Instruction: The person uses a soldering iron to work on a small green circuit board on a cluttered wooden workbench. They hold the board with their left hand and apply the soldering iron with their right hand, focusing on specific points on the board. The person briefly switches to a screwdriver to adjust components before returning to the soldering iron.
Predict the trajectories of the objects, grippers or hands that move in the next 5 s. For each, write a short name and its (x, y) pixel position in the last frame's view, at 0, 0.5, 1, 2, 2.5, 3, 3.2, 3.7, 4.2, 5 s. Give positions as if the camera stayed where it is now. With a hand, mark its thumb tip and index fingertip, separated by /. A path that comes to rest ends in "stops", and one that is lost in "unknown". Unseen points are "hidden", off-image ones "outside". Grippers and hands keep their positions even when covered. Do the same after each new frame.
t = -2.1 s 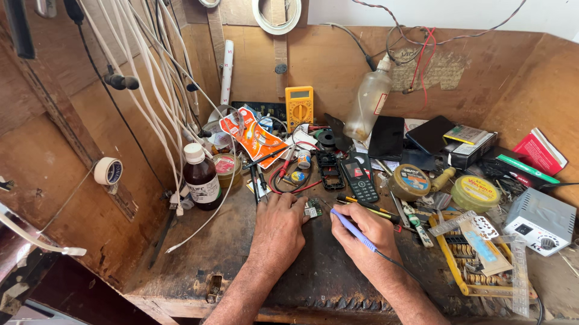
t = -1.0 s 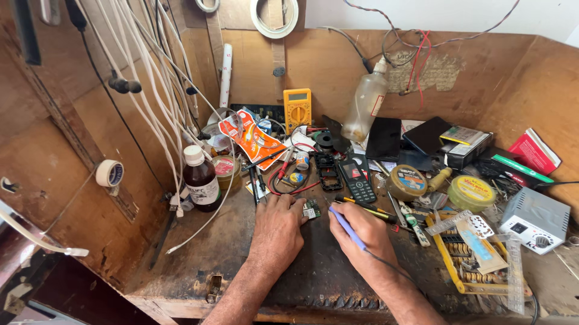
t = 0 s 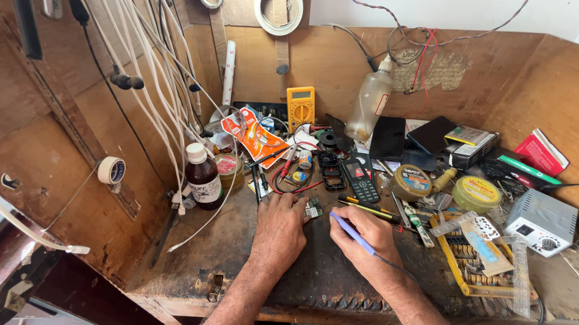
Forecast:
purple-handled soldering iron: (352, 232) (360, 227) (380, 221) (376, 223) (357, 220) (315, 202) (320, 207) (329, 208) stops
small green circuit board: (311, 209) (311, 210) (312, 212) (313, 210) (295, 214) stops
thin metal blade tool: (401, 209) (401, 209) (401, 209) (401, 209) (401, 209) (401, 209) (401, 209) (393, 199) (384, 199) (356, 222)
left hand: (304, 218)/(305, 200) (305, 218)/(305, 199) (306, 219)/(304, 201) (315, 214)/(305, 191) (350, 203)/(356, 215) (313, 192)/(325, 194) (319, 203)/(331, 207) (337, 208)/(339, 227) (339, 210)/(339, 230) (347, 212)/(346, 224)
right hand: (331, 222)/(337, 212) (337, 216)/(343, 207) (357, 207)/(362, 199) (357, 208)/(362, 203) (350, 218)/(357, 192) (326, 285)/(327, 275) (353, 261)/(351, 268) (397, 206)/(399, 207) (387, 209)/(395, 212) (357, 232)/(364, 233)

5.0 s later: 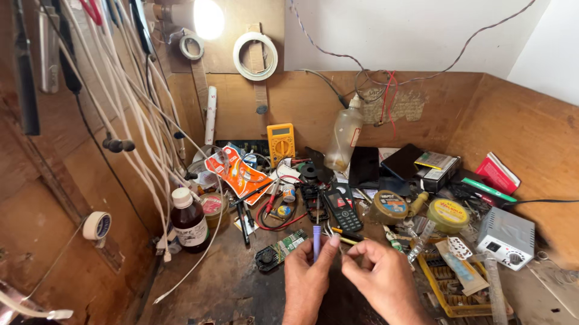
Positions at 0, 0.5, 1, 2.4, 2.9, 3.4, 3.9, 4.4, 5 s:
purple-handled soldering iron: (317, 242) (311, 242) (321, 243) (322, 263) stops
thin metal blade tool: (342, 250) (343, 274) (382, 233) (355, 229) (357, 239) (363, 240) stops
left hand: (333, 241)/(333, 252) (322, 241)/(328, 254) (320, 245)/(325, 247) (331, 265)/(326, 260) (326, 260)/(330, 271) (317, 254)/(322, 266) (319, 257)/(328, 275) (322, 258)/(324, 266) (319, 255)/(329, 273)
right hand: (344, 260)/(350, 259) (355, 278)/(336, 264) (389, 231)/(377, 231) (360, 236)/(361, 228) (355, 241)/(353, 231) (355, 238)/(355, 229) (356, 237)/(356, 232) (353, 243)/(354, 237) (352, 241)/(353, 235)

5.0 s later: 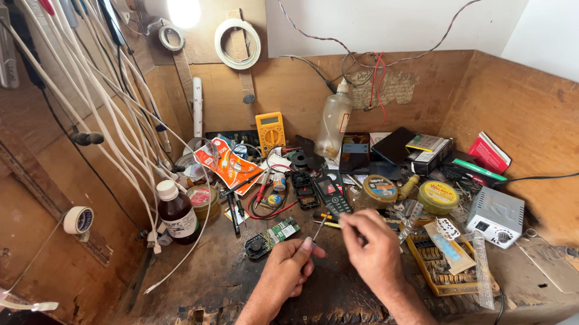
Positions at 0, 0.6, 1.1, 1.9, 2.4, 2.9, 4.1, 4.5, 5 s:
purple-handled soldering iron: (311, 245) (314, 245) (313, 246) (312, 244) (313, 245) (312, 245) (303, 252) (289, 232) (291, 224)
thin metal blade tool: (349, 227) (357, 219) (356, 219) (351, 223) (353, 225) (355, 220) (352, 225) (365, 216) (363, 219)
left hand: (309, 241)/(320, 258) (314, 244)/(321, 253) (315, 244)/(322, 251) (319, 244)/(319, 243) (320, 247)/(318, 243) (315, 243)/(312, 246) (312, 255)/(300, 245) (295, 230)/(293, 231) (277, 201)/(277, 201)
right hand: (342, 226)/(342, 219) (349, 220)/(349, 212) (351, 217)/(351, 206) (344, 224)/(344, 214) (346, 222)/(346, 214) (347, 221)/(346, 214) (344, 224)/(343, 220) (364, 222)/(372, 212) (326, 269)/(325, 262)

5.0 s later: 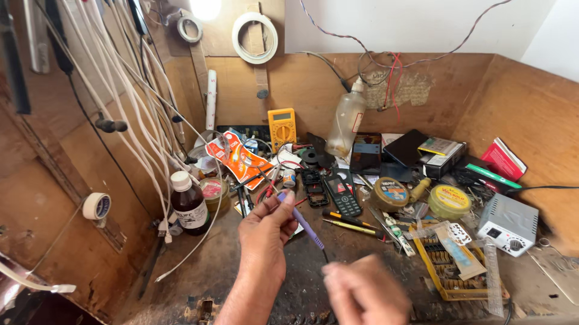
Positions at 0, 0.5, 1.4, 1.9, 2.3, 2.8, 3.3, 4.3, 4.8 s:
purple-handled soldering iron: (301, 221) (308, 205) (361, 222) (355, 232) (353, 234) stops
small green circuit board: (297, 229) (297, 229) (286, 224) (283, 227) stops
left hand: (288, 198)/(287, 198) (287, 185)/(287, 188) (291, 235)/(282, 217) (285, 236)/(283, 218) stops
right hand: (337, 268)/(336, 261) (301, 260)/(322, 222) (348, 213)/(340, 208) (333, 226)/(330, 222) (330, 231)/(329, 224) stops

